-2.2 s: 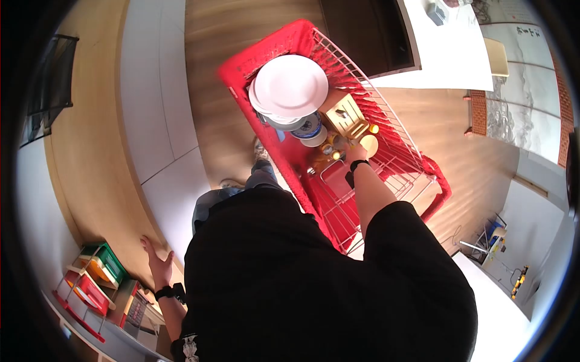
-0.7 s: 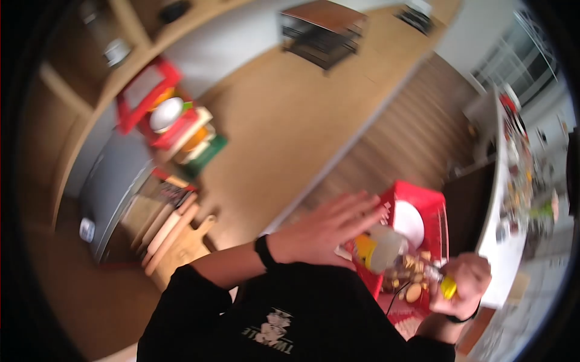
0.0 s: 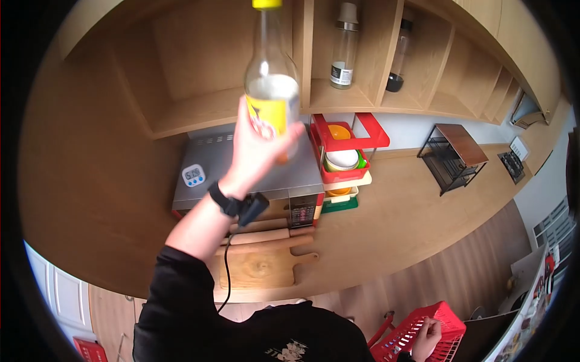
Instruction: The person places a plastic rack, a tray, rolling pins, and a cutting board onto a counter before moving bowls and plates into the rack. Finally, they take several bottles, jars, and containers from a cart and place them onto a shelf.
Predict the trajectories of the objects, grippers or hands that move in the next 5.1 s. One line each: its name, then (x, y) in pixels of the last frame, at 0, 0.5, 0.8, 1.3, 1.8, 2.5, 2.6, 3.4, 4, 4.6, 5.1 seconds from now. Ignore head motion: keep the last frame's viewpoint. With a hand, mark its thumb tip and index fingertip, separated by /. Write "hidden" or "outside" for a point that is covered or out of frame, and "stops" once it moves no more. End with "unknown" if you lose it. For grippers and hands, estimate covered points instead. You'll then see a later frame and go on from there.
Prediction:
yellow-label glass sauce bottle: (272, 91) (260, 52) (264, 49) (272, 48) hidden hidden hidden hidden hidden hidden (270, 55)
green-label sauce bottle: outside outside outside outside outside outside outside outside outside outside (402, 315)
left hand: (303, 128)/(274, 98) (281, 68)/(251, 59) (279, 87)/(251, 69) (283, 83)/(264, 77) (299, 82)/(278, 67) (333, 297)/(355, 275) (333, 297)/(355, 276) (335, 291)/(355, 274) (334, 290)/(355, 274) (344, 293)/(356, 281) (372, 315)/(392, 287)
right hand: (429, 322)/(429, 321) (408, 345)/(407, 345) (400, 347)/(399, 349) (366, 361)/(366, 361) outside outside outside outside outside outside (425, 341)/(445, 321)

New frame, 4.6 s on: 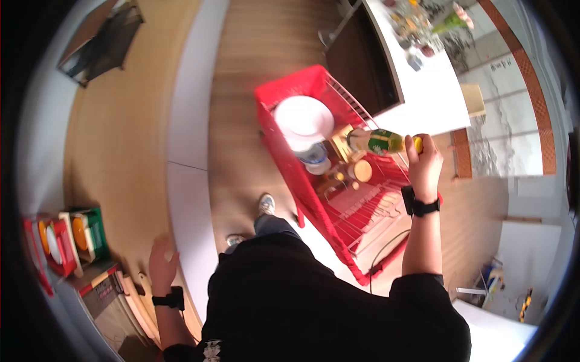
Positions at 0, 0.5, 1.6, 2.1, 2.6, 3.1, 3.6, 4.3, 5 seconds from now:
green-label sauce bottle: (379, 141) (140, 334) hidden hidden hidden hidden hidden hidden hidden
small yellow oil bottle: (335, 176) (335, 176) (335, 176) (335, 176) (335, 176) (335, 176) (330, 176) (338, 156) (194, 309)
left hand: (177, 257)/(165, 238) (166, 309)/(127, 292) unknown
right hand: (408, 138)/(416, 144) (173, 351)/(146, 308) (221, 277)/(216, 267) (257, 276)/(253, 265) (387, 161)/(393, 150) (345, 167)/(349, 169) (334, 177)/(338, 177) (347, 156)/(357, 155) outside/(248, 322)

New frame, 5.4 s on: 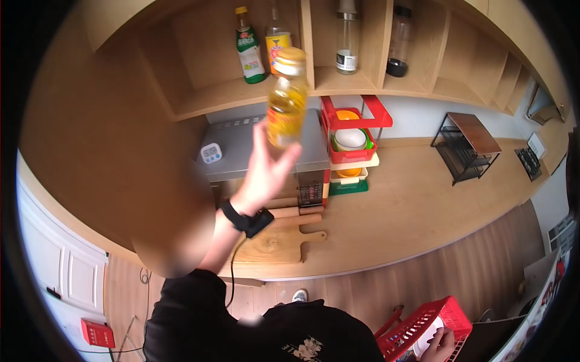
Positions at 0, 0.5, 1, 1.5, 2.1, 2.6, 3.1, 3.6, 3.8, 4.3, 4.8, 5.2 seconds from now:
small yellow oil bottle: (286, 101) (214, 60) (222, 53) hidden hidden hidden hidden hidden hidden (224, 57) stops
clear plastic container of pasta: outside outside outside outside outside outside outside outside outside (389, 339) (247, 112) (188, 72)
left hand: (297, 147)/(278, 122) (232, 78)/(216, 80) (237, 78)/(218, 73) (239, 71)/(218, 71) (339, 269)/(362, 247) (336, 274)/(361, 254) unknown
right hand: (442, 330)/(439, 331) (424, 324)/(422, 328) (413, 334)/(410, 338) (401, 344)/(410, 341) outside outside outside outside outside (412, 354)/(409, 356) (396, 307)/(398, 305) (379, 326)/(382, 324)

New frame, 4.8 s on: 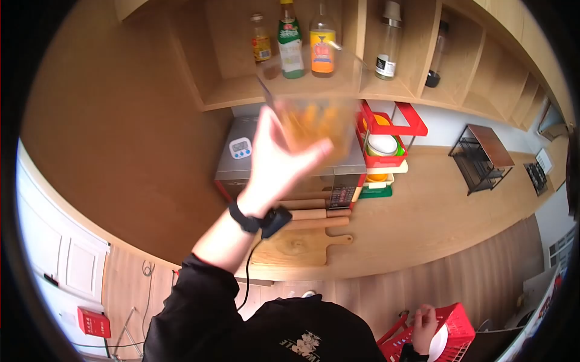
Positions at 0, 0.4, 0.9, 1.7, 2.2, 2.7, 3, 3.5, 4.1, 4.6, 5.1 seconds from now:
clear plastic container of pasta: (311, 109) (224, 58) (229, 60) (227, 52) (229, 51) (230, 59) stops
left hand: (333, 146)/(299, 107) (237, 56)/(209, 52) (234, 62)/(205, 60) (249, 69)/(203, 63) (248, 69)/(209, 66) (242, 63)/(204, 66) (315, 115)/(302, 105) (373, 271)/(392, 256) (369, 275)/(392, 260) (368, 280)/(394, 262) (376, 277)/(394, 259)
right hand: (419, 311)/(421, 308) (399, 329)/(401, 328) (390, 335)/(390, 334) (384, 342)/(385, 340) (378, 347)/(382, 344) (378, 348)/(379, 345) (385, 353)/(389, 349) outside outside outside outside

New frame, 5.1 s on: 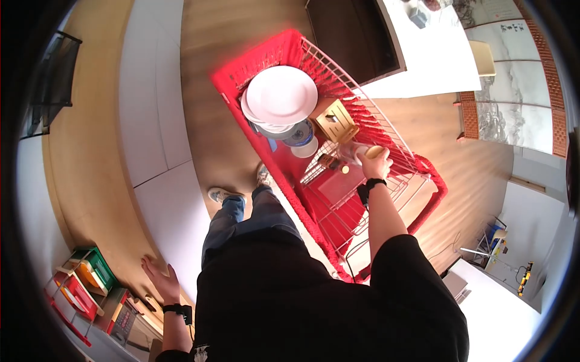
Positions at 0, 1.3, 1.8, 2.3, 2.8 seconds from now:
left hand: (169, 267)/(144, 256) (149, 263)/(129, 256) (150, 261)/(132, 253) (152, 260)/(135, 252) (155, 259)/(137, 251)

